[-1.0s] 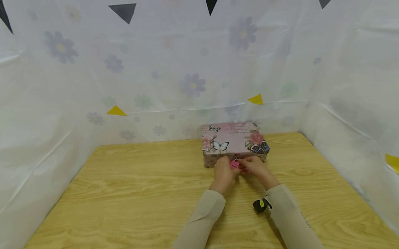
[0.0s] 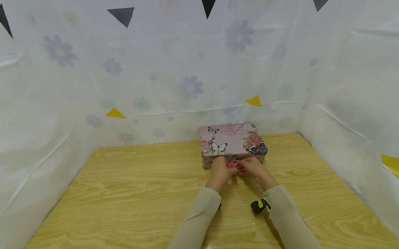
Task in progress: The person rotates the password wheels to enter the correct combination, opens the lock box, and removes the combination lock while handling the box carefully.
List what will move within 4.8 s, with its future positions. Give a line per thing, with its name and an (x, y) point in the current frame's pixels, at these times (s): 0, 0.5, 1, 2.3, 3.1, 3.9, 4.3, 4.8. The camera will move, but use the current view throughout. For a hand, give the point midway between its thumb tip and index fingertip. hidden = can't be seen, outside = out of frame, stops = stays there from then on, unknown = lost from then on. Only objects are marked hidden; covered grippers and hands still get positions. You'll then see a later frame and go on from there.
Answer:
small pink combination padlock: (232, 165) (232, 164) (232, 164) (234, 167) (234, 168) (231, 168) (228, 168) (223, 166)
left hand: (234, 170) (235, 168) (235, 169) (236, 170) (236, 172) (232, 173) (229, 172) (225, 169)
right hand: (238, 164) (238, 164) (238, 165) (240, 164) (240, 164) (236, 165) (233, 165) (229, 166)

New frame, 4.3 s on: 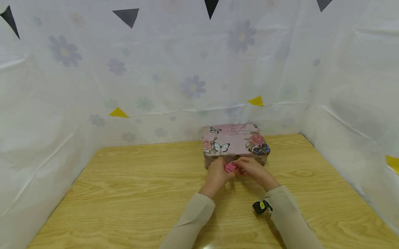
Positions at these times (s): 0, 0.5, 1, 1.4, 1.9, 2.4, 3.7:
small pink combination padlock: (230, 167) (225, 166) (220, 166) (216, 170) (207, 173) (201, 173) (191, 173)
left hand: (231, 172) (227, 169) (220, 169) (216, 172) (206, 174) (198, 174) (190, 176)
right hand: (235, 164) (231, 165) (225, 169) (220, 172) (213, 174) (206, 172) (196, 174)

